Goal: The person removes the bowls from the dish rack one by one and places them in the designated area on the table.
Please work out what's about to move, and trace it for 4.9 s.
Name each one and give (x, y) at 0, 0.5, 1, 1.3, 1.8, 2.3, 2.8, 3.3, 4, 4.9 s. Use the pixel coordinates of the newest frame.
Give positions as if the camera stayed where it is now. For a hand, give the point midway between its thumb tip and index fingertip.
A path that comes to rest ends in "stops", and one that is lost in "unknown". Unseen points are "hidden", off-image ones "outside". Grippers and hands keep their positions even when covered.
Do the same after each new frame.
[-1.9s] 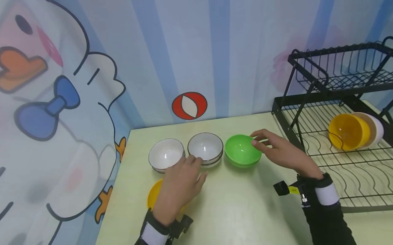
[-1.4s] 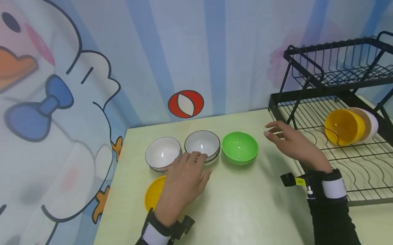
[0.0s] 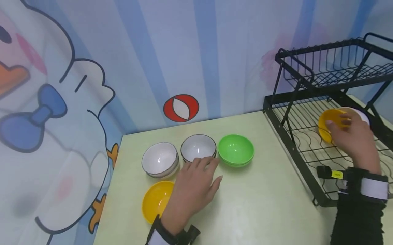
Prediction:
yellow plastic bowl: (333, 125) (336, 127) (336, 126) (335, 127) (335, 127) (334, 128) (334, 127) (333, 125) (334, 123) (319, 124)
left hand: (218, 165) (224, 167) (236, 165) (243, 166) (242, 167) (240, 167) (239, 167) (233, 164) (227, 162) (219, 158)
right hand: (326, 116) (332, 115) (332, 116) (334, 119) (337, 120) (335, 122) (334, 124) (329, 128) (330, 129) (316, 128)

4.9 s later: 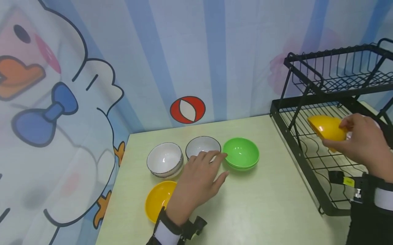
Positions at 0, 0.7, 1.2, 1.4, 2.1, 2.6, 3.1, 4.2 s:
yellow plastic bowl: (328, 129) (310, 130) (293, 132) (278, 134) (235, 149) (203, 169) (185, 187) (169, 199)
left hand: (224, 161) (210, 155) (203, 149) (202, 148) (194, 146) (192, 148) (185, 166) (172, 177)
right hand: (325, 134) (307, 135) (291, 134) (279, 134) (241, 143) (215, 159) (200, 174) (199, 174)

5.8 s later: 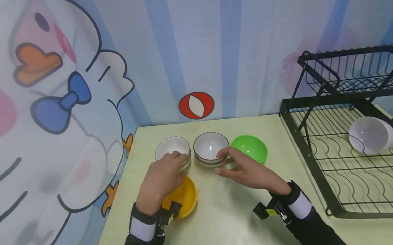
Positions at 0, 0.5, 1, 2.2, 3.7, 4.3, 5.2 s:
left hand: (189, 163) (196, 161) (200, 160) (214, 161) (244, 174) (244, 174) (239, 170)
right hand: (215, 161) (222, 155) (234, 146) (293, 124) (383, 136) (379, 136) (368, 135)

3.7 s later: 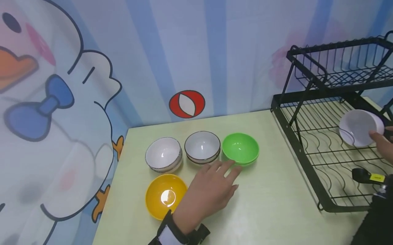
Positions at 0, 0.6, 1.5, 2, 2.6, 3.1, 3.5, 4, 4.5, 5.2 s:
plain white plastic bowl: (361, 128) (360, 130) (358, 128) (366, 128) (360, 127) (346, 128) (340, 126) (327, 128) (307, 127) (258, 136)
left hand: (235, 172) (235, 173) (230, 169) (228, 168) (221, 163) (215, 160) (212, 160) (209, 158) (206, 157) (195, 152)
right hand: (373, 129) (369, 129) (358, 128) (363, 129) (363, 128) (352, 121) (348, 118) (334, 116) (314, 116) (267, 127)

